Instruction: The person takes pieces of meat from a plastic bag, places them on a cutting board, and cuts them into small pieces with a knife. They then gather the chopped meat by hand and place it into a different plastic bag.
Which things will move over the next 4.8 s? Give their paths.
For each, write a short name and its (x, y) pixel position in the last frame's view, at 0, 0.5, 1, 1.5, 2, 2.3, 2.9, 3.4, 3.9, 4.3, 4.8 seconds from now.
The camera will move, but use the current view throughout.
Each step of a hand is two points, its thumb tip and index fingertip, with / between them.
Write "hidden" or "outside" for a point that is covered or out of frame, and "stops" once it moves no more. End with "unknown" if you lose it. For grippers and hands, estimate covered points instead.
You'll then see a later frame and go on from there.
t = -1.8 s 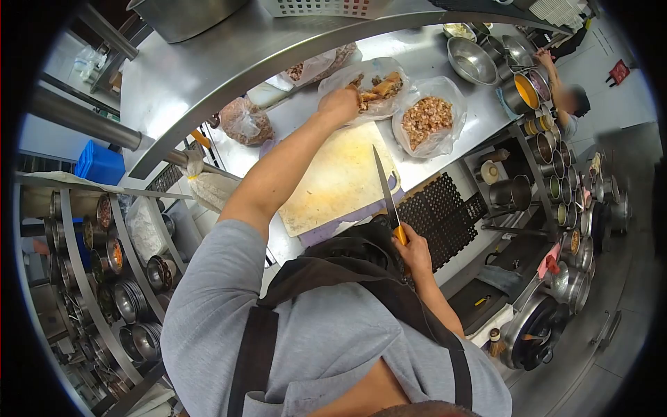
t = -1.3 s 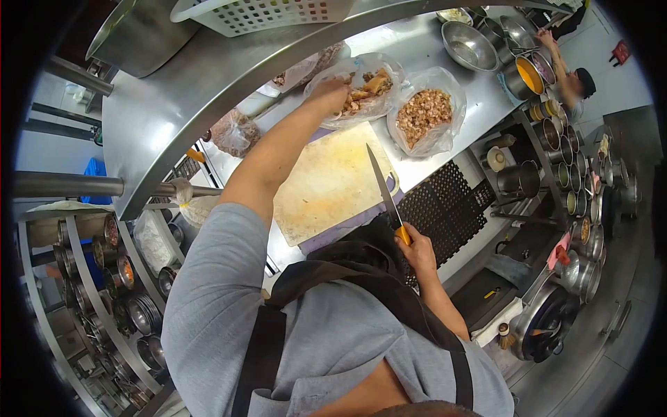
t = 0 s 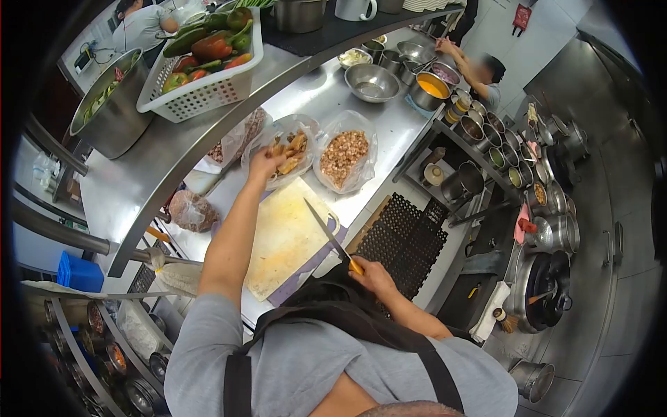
yellow-handled knife: (335, 241) (334, 242) (333, 241) (333, 242) (333, 243) (333, 243) (309, 246) (301, 247) (289, 237) (283, 232) (277, 227)
chunk of cooked meat: (276, 150) (267, 221) (282, 233) (277, 236) (278, 234) (269, 237) (290, 233) (288, 240) (286, 240) stops
left hand: (285, 155)/(277, 152) (274, 226)/(268, 220) (289, 235)/(281, 236) (282, 244)/(276, 239) (281, 238)/(274, 238) (275, 241)/(268, 240) (288, 235)/(283, 223) (284, 242)/(279, 234) (284, 241)/(280, 233) (280, 236)/(275, 228) (278, 242)/(275, 234)
right hand: (351, 271)/(352, 257) (350, 272)/(351, 256) (350, 271)/(352, 254) (347, 270)/(351, 255) (347, 271)/(350, 254) (345, 272)/(349, 257) (328, 266)/(332, 260) (326, 264)/(328, 262) (310, 252)/(314, 251) (302, 244)/(306, 244) (288, 238)/(292, 238)

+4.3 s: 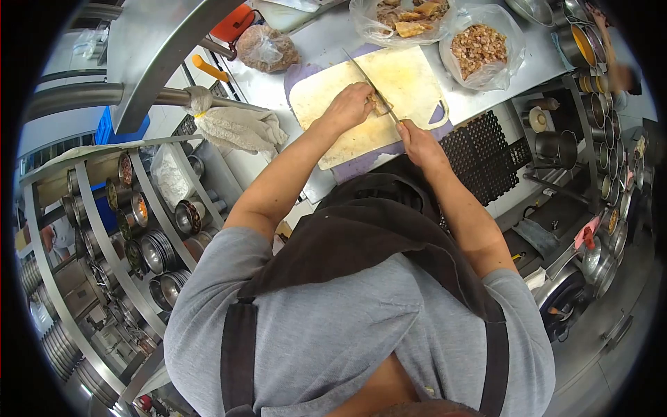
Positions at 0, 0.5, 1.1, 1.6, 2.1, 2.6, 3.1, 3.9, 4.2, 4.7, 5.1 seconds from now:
yellow-handled knife: (381, 99) (375, 90) (386, 104) (380, 96) (376, 86) (383, 103) (375, 92) (368, 89) (370, 95) (414, 142) (425, 136)
right hand: (400, 122)/(403, 123) (385, 108)/(388, 110) (410, 132)/(412, 135) (402, 122)/(406, 124) (396, 110)/(400, 114) (407, 130)/(410, 133) (395, 115)/(398, 117) (390, 116)/(395, 119) (390, 122)/(395, 123) (438, 171)/(443, 173) (443, 169)/(444, 170)

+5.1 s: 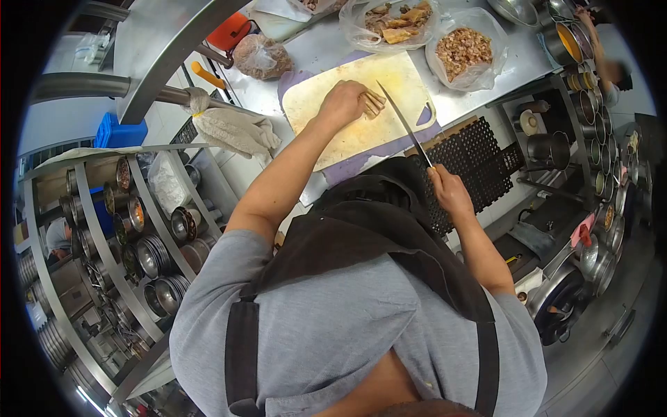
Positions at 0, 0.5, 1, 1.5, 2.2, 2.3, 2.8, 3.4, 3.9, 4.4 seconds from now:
yellow-handled knife: (413, 137) (415, 142) (407, 141) (401, 130) (410, 131) (407, 128) (395, 127) (395, 125) (395, 122) (387, 119)
left hand: (362, 95)/(362, 90) (378, 90)/(376, 90) (368, 98)/(368, 96) (368, 97)/(367, 95) (372, 115)/(379, 94) (378, 120)/(377, 97) (372, 118)/(369, 97) (372, 108)/(372, 103) stops
right hand: (431, 167)/(433, 169) (431, 167)/(431, 173) (427, 164)/(429, 169) (422, 160)/(422, 166) (425, 163)/(425, 168) (422, 160)/(422, 164) (414, 156)/(418, 157) (413, 154)/(417, 153) (416, 151)/(419, 154) (411, 146)/(414, 150)

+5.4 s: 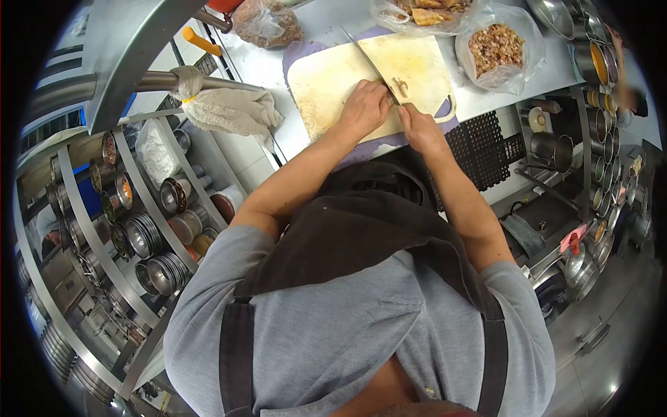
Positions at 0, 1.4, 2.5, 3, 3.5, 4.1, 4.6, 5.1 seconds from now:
yellow-handled knife: (381, 78) (384, 92) (370, 80) (376, 97) (369, 83) (368, 80) (380, 91) (372, 85)
left hand: (385, 94)/(385, 91) (378, 107)/(378, 95) (377, 107)/(375, 96) (372, 109)/(371, 101) (369, 98)/(366, 90) (378, 102)/(376, 99) (373, 107)/(373, 99) (378, 107)/(378, 105)
right hand: (400, 106)/(404, 108) (405, 124)/(408, 126) (391, 104)/(394, 106) (401, 128)/(406, 130) (388, 109)/(394, 112) (387, 105)/(391, 108) (400, 120)/(404, 122) (390, 111)/(394, 115)

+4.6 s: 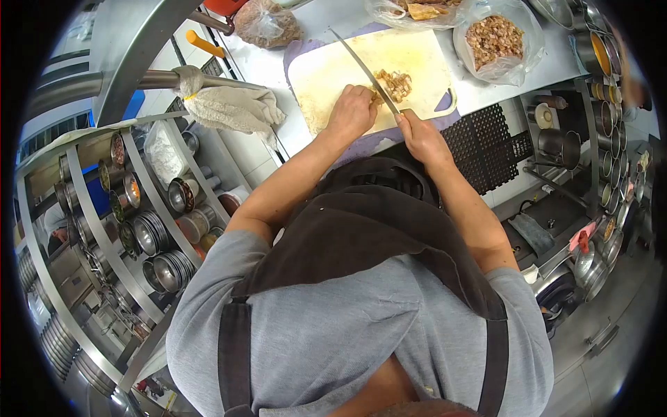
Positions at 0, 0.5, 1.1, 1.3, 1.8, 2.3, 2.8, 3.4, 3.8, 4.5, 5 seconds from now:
yellow-handled knife: (378, 85) (370, 80) (419, 86) (423, 86) (445, 108) (414, 124) (417, 110) (502, 127) (420, 104) stops
chunk of cooked meat: (393, 87) (392, 84) (397, 86) (397, 87) (401, 88) (398, 79) (407, 55) hidden hidden hidden hidden
left hand: (373, 102)/(372, 94) (378, 102)/(378, 100) (387, 74)/(386, 67) (394, 64)/(397, 65) (401, 76)/(399, 69) (404, 82)/(398, 61) (414, 49)/(411, 35) (509, 0)/outside outside outside outside
right hand: (399, 113)/(404, 116) (390, 106)/(395, 110) (420, 113)/(423, 119) (419, 120)/(422, 123) (440, 144)/(444, 145) (415, 151)/(419, 140) (414, 139)/(422, 122) (494, 156)/(495, 148) (439, 139)/(445, 126) stops

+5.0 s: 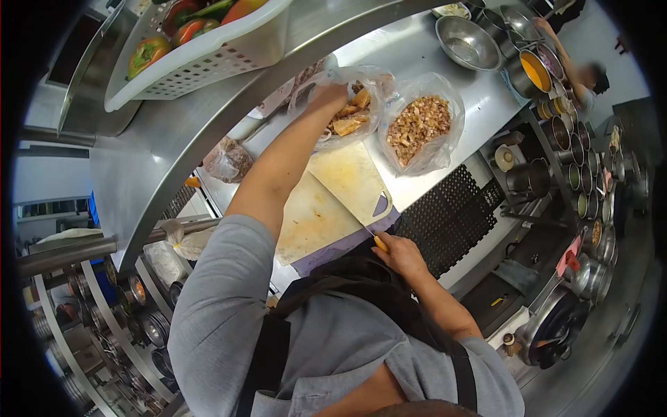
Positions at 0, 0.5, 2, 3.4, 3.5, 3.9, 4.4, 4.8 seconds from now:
yellow-handled knife: (354, 216) (352, 214) (351, 219) (336, 207) (334, 203) (330, 193) (329, 197) (325, 190)
small strip of browned meat: hidden hidden (324, 208) (336, 209) (337, 207) (336, 204) (335, 204) (331, 207)
left hand: (344, 89)/(342, 82) (338, 85)/(338, 85) (313, 207)/(316, 198) (330, 209)/(329, 206) (330, 208)/(330, 205) (332, 208)/(331, 205) (327, 207)/(330, 204) (326, 211)/(328, 206)
right hand: (375, 247)/(379, 235) (375, 246)/(378, 230) (365, 248)/(374, 239) (360, 234)/(365, 231) (358, 230)/(363, 224) (348, 212)/(353, 210) (348, 217)/(353, 216) (345, 212)/(350, 211)

